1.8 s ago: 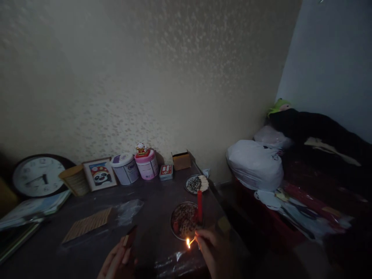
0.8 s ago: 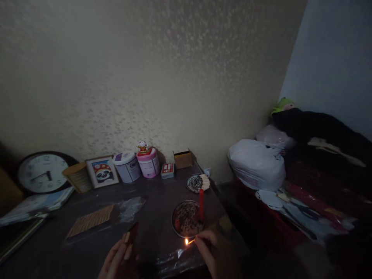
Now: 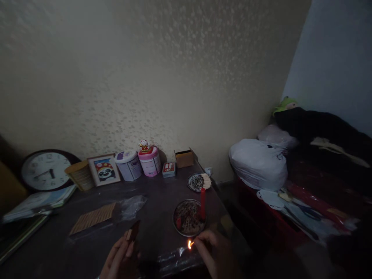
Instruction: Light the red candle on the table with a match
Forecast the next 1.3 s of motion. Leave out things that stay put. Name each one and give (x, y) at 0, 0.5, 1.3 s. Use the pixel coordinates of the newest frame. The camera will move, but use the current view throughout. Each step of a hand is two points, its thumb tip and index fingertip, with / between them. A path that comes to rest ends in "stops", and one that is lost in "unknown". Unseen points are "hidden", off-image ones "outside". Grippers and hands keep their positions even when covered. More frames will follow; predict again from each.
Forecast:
wooden match: (192, 243) (186, 225) (183, 219)
right hand: (197, 239)/(195, 247) (193, 223)/(191, 227) (189, 217)/(188, 223)

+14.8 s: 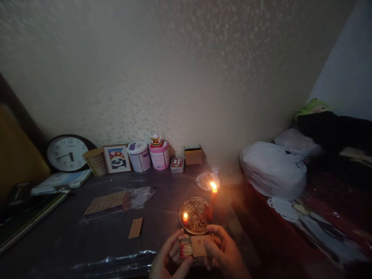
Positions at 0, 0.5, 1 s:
cardboard matchbox: (194, 246) (193, 262) (189, 269)
right hand: (203, 237)/(204, 233) (202, 252)/(198, 258) (196, 271)/(190, 275)

